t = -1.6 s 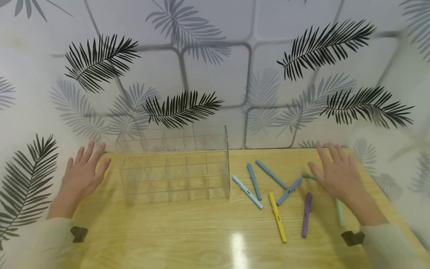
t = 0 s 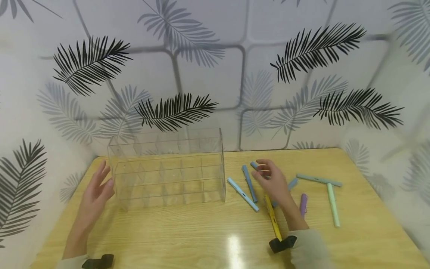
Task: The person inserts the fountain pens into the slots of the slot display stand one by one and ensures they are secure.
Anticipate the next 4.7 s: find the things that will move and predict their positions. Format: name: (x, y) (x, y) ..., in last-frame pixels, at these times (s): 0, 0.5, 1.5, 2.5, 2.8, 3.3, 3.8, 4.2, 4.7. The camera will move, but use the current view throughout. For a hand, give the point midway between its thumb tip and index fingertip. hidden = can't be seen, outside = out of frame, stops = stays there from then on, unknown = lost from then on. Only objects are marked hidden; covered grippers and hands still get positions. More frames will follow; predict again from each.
blue fountain pen: (249, 184) (249, 184) (249, 183) (253, 173) (253, 173) (251, 172) (248, 168) (244, 163) (225, 152)
left hand: (120, 169) (128, 173) stops
right hand: (253, 165) (246, 171) (248, 175) (251, 164) (252, 161) (253, 156) (253, 153) (250, 148) (233, 137)

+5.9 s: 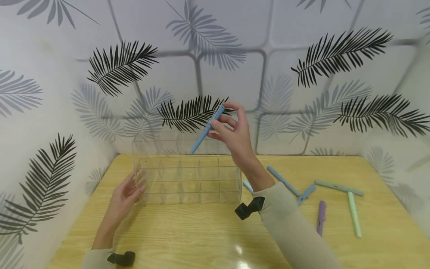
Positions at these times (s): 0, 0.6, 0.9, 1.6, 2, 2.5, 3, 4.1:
blue fountain pen: (207, 130) (188, 121) (179, 119) (174, 124) (173, 130) (173, 135) stops
right hand: (218, 115) (201, 108) (193, 106) (187, 111) (184, 117) (186, 120) (189, 122) (210, 117)

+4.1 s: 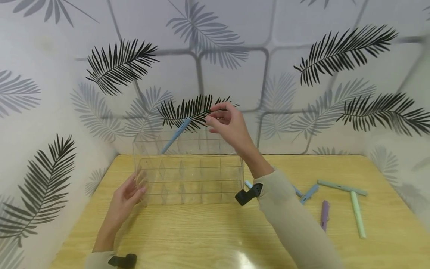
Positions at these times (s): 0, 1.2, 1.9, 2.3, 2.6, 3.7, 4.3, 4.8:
blue fountain pen: (286, 182) (286, 182) (286, 182) (286, 182) (285, 180) (292, 170) (290, 167) (282, 165)
right hand: (211, 117) (269, 150) (278, 161) (276, 167) (277, 170) (283, 160) (279, 158) (276, 153)

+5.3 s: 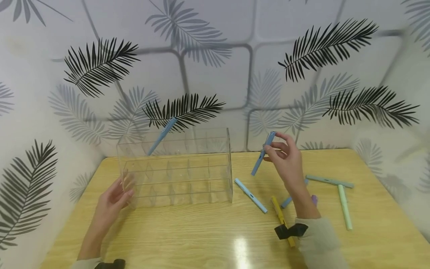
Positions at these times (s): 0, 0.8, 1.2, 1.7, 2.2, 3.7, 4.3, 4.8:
blue fountain pen: (263, 153) (247, 132) (231, 126) (216, 117) (200, 117) (184, 135) stops
right hand: (267, 139) (253, 117) (240, 110) (226, 105) (213, 104) (197, 121) (204, 116) (227, 123)

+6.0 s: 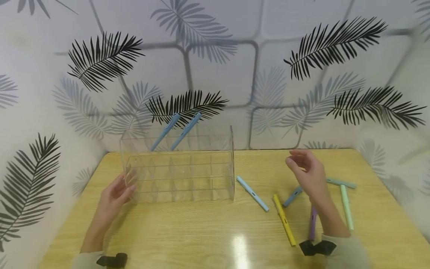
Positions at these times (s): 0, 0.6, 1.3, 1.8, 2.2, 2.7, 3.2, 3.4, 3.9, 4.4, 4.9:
blue fountain pen: (296, 193) (296, 193) (295, 193) (297, 194) (301, 193) (303, 192) (306, 181) (304, 180) (301, 180) (293, 182) (283, 180)
right hand: (283, 154) (298, 162) (301, 173) (294, 176) (293, 177) (293, 179) (297, 168) (296, 167) (293, 163) (285, 164) (278, 166)

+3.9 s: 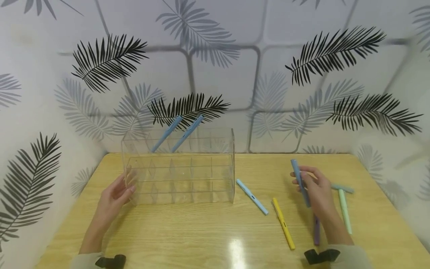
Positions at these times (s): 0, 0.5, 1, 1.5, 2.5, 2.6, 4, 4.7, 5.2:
blue fountain pen: (301, 183) (294, 186) (284, 183) (275, 182) (253, 156) (249, 151) (224, 117) (210, 129) (207, 132)
right hand: (292, 167) (285, 167) (278, 169) (274, 162) (259, 138) (257, 133) (235, 105) (221, 114) (218, 118)

